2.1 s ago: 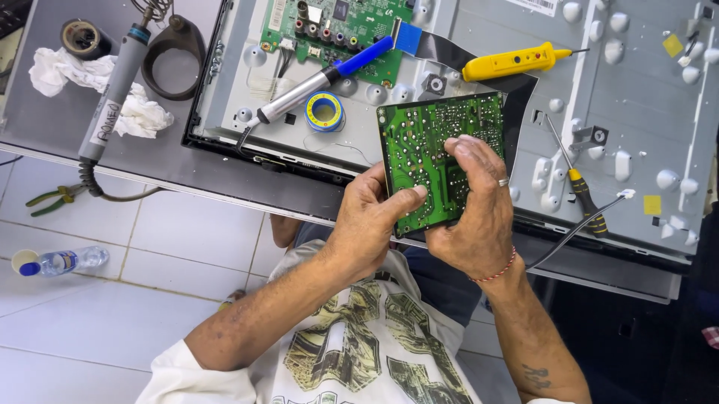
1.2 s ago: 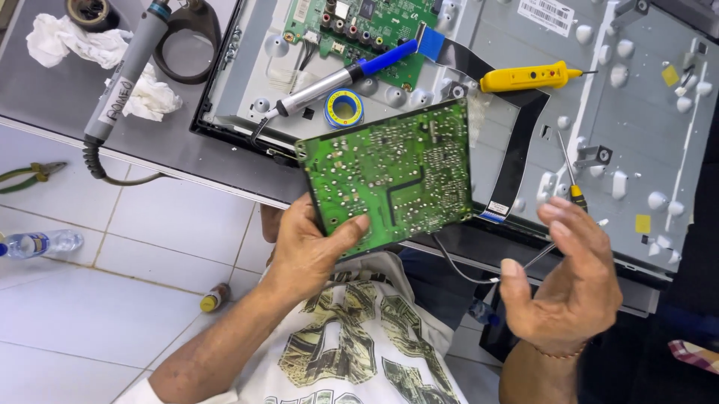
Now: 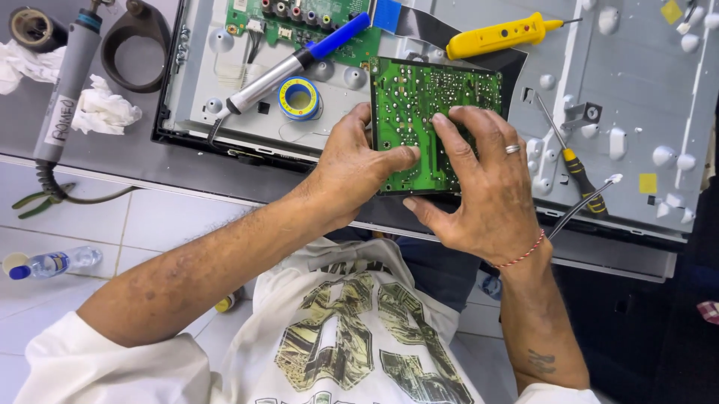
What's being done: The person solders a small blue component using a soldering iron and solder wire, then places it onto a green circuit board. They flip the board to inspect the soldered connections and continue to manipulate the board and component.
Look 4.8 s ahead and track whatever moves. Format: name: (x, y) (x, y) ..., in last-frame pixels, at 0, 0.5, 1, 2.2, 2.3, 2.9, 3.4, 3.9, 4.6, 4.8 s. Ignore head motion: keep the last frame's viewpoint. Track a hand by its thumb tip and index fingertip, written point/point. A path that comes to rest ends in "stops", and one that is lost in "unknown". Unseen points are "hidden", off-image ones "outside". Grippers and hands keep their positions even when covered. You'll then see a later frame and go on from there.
green circuit board with attached cable: (436, 127) (436, 129) (436, 129) (438, 135) (442, 133) (439, 135) (441, 137) (449, 139) (432, 138) (434, 135)
left hand: (418, 151)/(410, 115) (414, 148)/(416, 133) (415, 149)/(410, 126) (384, 144)/(372, 102) (387, 142)/(376, 99) (427, 156)/(431, 146) (442, 164)/(433, 140) (425, 169)/(422, 134) (408, 166)/(406, 138) (405, 165)/(404, 133)
right hand: (404, 197)/(438, 120) (410, 186)/(443, 119) (421, 162)/(425, 144) (418, 168)/(420, 152) (420, 167)/(421, 150) (431, 166)/(430, 159) (432, 167)/(431, 161) (425, 184)/(433, 167) (534, 111)/(542, 111) (538, 110)/(546, 114)

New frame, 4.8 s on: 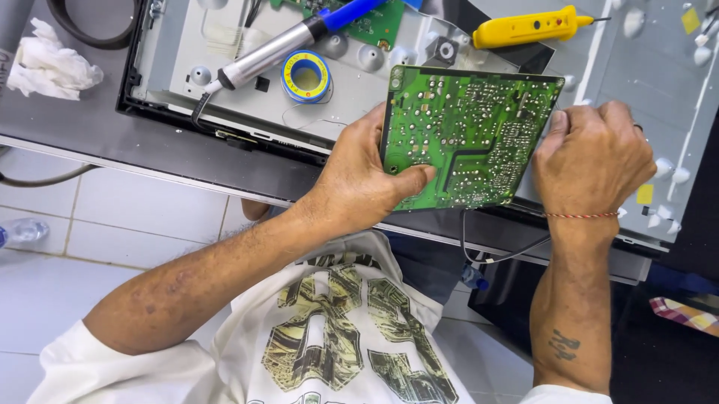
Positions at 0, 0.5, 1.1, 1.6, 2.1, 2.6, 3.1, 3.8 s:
yellow and black screwdriver: hidden hidden (528, 170) (523, 170) (529, 175) (525, 182) (522, 182) (516, 182)
left hand: (430, 169)/(432, 133) (432, 167)/(433, 135) (426, 168)/(426, 142) (430, 166)/(428, 141) (435, 168)/(437, 137) (436, 171)/(436, 139) (435, 175)/(437, 140) (434, 173)/(437, 148)
right hand: (560, 115)/(568, 120) (517, 150)/(516, 146) (481, 137)/(469, 140) (485, 140)/(465, 143) (480, 143)/(468, 145) (478, 151)/(466, 148) (478, 152)/(475, 145) (464, 153)/(460, 148)

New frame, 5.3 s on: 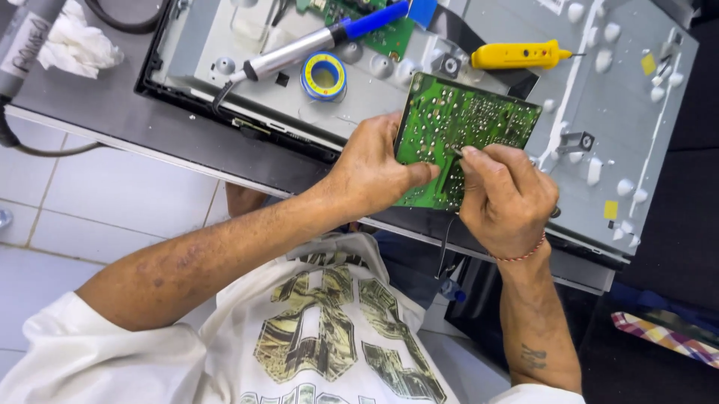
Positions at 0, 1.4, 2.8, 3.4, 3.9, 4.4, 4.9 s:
yellow and black screwdriver: (509, 183) (512, 222) (499, 206) (498, 209) (502, 210) (501, 215) (505, 216)
left hand: (435, 171)/(438, 148) (462, 164)/(456, 144) (426, 151)/(402, 121) (419, 152)/(397, 102) (417, 154)/(398, 100) (414, 155)/(402, 95) (427, 168)/(415, 121)
right hand: (468, 155)/(465, 152) (452, 182)/(471, 175) (444, 177)/(450, 170) (451, 185)/(445, 168) (462, 189)/(452, 166) (459, 187)/(451, 169) (458, 187)/(457, 170)

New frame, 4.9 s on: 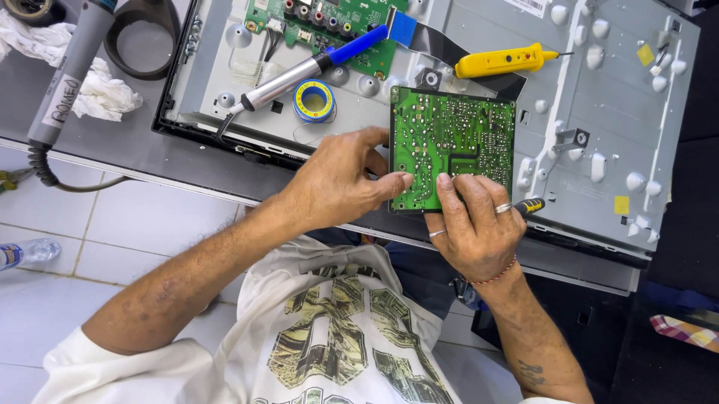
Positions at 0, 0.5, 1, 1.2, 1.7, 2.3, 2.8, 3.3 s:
green circuit board with attached cable: (452, 151) (446, 152) (439, 148) (438, 147) (518, 128) (531, 117) (520, 121) (512, 121)
left hand: (406, 179)/(396, 136) (323, 172)/(328, 149) (308, 144)/(301, 117) (339, 180)/(341, 155) (449, 214)/(474, 153) (453, 218)/(478, 154) (369, 165)/(372, 127) (297, 121)/(293, 111)
right hand: (442, 195)/(439, 178) (438, 188)/(437, 178) (451, 190)/(432, 181) (443, 188)/(439, 185) (500, 182)/(527, 195) (517, 172)/(546, 176) (508, 175)/(538, 183) (505, 178)/(532, 182)

